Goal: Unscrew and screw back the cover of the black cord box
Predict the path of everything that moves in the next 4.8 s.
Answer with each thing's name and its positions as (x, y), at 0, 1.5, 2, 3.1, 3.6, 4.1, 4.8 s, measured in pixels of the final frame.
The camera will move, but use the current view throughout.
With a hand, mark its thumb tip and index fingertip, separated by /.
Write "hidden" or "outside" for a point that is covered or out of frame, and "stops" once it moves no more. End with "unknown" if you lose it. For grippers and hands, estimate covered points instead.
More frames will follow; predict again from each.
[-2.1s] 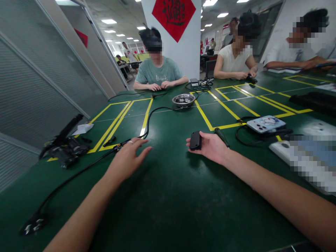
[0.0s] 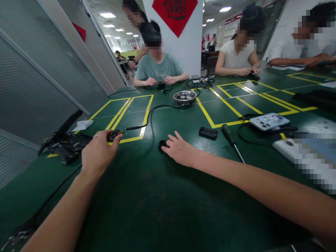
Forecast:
black cord box base: (165, 146) (189, 178) (190, 176) (190, 172) (190, 173) (197, 176) (189, 174)
black power cord with circuit board: (114, 134) (190, 170) (191, 172) (192, 168) (191, 169) (199, 172) (190, 170)
left hand: (123, 136)/(113, 132) (189, 191)/(188, 162) (186, 183)/(189, 169) unknown
right hand: (170, 149)/(161, 148) (205, 166)/(199, 163) (205, 169)/(200, 166) (205, 169)/(204, 167) (204, 168)/(204, 168) (199, 182)/(188, 176) (271, 122)/(275, 121)

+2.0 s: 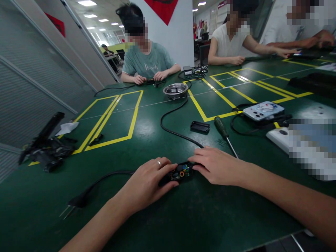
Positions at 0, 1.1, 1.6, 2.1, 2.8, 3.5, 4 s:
black cord box cover: (200, 127) (200, 127) (200, 127) (200, 127) (200, 127) (171, 137) (174, 162)
right hand: (194, 167)/(190, 164) (194, 167)/(195, 165) (194, 167)/(194, 166) (184, 185)/(173, 178) (265, 112)/(269, 110) (267, 107)/(270, 109) (181, 172)/(172, 150)

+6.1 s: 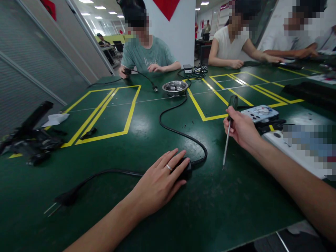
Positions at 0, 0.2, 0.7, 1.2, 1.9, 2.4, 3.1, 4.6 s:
green-handled screwdriver: (229, 127) (233, 115) (227, 118) (235, 114) (232, 125) (231, 126) (231, 126) (224, 133)
left hand: (183, 180)/(190, 161) (180, 179)/(189, 167) (179, 178)/(189, 167) (178, 179)/(189, 168) (179, 176)/(188, 164) (180, 176)/(188, 163) (180, 177)/(189, 162) (182, 176)/(191, 159)
right hand: (229, 107)/(228, 115) (233, 107)/(235, 109) (223, 114)/(224, 115) (238, 107)/(237, 109) (239, 110)/(235, 121) (235, 112)/(234, 120) (234, 113)/(233, 122) (227, 117)/(226, 124)

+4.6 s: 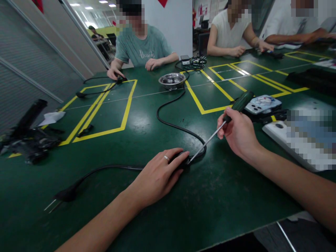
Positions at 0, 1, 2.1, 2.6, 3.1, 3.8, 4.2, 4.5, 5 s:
green-handled screwdriver: (223, 125) (229, 118) (232, 116) (231, 118) (227, 116) (228, 116) (226, 117) (236, 110) (223, 109)
left hand: (180, 170)/(189, 153) (180, 170)/(183, 159) (181, 171)/(186, 157) (179, 171)/(186, 157) (179, 171)/(186, 156) (179, 171)/(186, 156) (179, 169)/(185, 155) (180, 168)/(183, 149) (169, 167)/(172, 152)
right hand: (226, 108)/(225, 116) (232, 104)/(232, 109) (232, 104)/(230, 108) (238, 99)/(227, 111) (243, 98)/(233, 100) (245, 96)/(235, 103) (241, 102)/(234, 104) (251, 97)/(246, 99) (227, 104)/(228, 104)

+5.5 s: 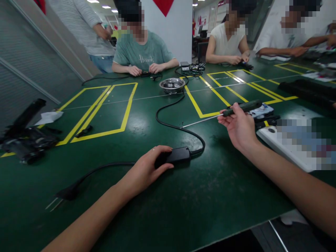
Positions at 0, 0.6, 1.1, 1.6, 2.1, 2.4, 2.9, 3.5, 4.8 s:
green-handled screwdriver: (223, 114) (225, 113) (219, 118) (211, 128) (209, 129) (209, 128) (213, 125) (213, 127) (211, 132)
left hand: (171, 166)/(172, 151) (169, 166)/(169, 153) (163, 156)/(170, 153) (163, 154)/(170, 153) (163, 154)/(170, 154) (162, 153)/(170, 154) (166, 162)/(168, 163) (164, 161)/(168, 163) (170, 167)/(171, 152)
right hand: (235, 102)/(230, 109) (231, 106)/(229, 109) (229, 109)/(224, 114) (221, 115)/(218, 120) (219, 117)/(216, 121) (219, 116)/(216, 120) (224, 114)/(221, 118) (224, 114)/(221, 118) (219, 119)/(218, 119)

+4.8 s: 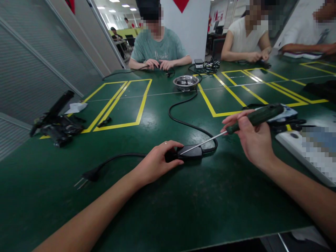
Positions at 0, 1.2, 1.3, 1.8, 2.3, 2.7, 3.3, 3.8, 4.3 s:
green-handled screwdriver: (229, 131) (226, 129) (226, 129) (229, 129) (227, 128) (225, 126) (231, 135) (236, 151) (244, 152)
black cord box cover: (188, 152) (188, 151) (188, 152) (189, 151) (188, 151) (188, 152) (189, 152) (179, 145) (117, 126)
black cord box base: (188, 158) (188, 157) (188, 157) (189, 157) (189, 157) (189, 158) (189, 158) (180, 151) (118, 130)
black power cord with circuit board: (188, 155) (188, 154) (189, 154) (189, 154) (189, 154) (189, 155) (189, 155) (181, 148) (118, 128)
left hand: (182, 162)/(183, 147) (182, 163)/(184, 148) (182, 163)/(184, 148) (182, 162)/(184, 148) (183, 162)/(184, 148) (183, 162)/(185, 148) (185, 163)/(187, 147) (179, 154)/(183, 140) (124, 130)/(118, 122)
right hand: (239, 117)/(237, 118) (237, 116)/(232, 119) (241, 116)/(235, 112) (246, 112)/(236, 118) (237, 117)/(235, 115) (234, 117)/(230, 118) (231, 113)/(226, 121) (220, 134)/(223, 135) (226, 131)/(229, 131)

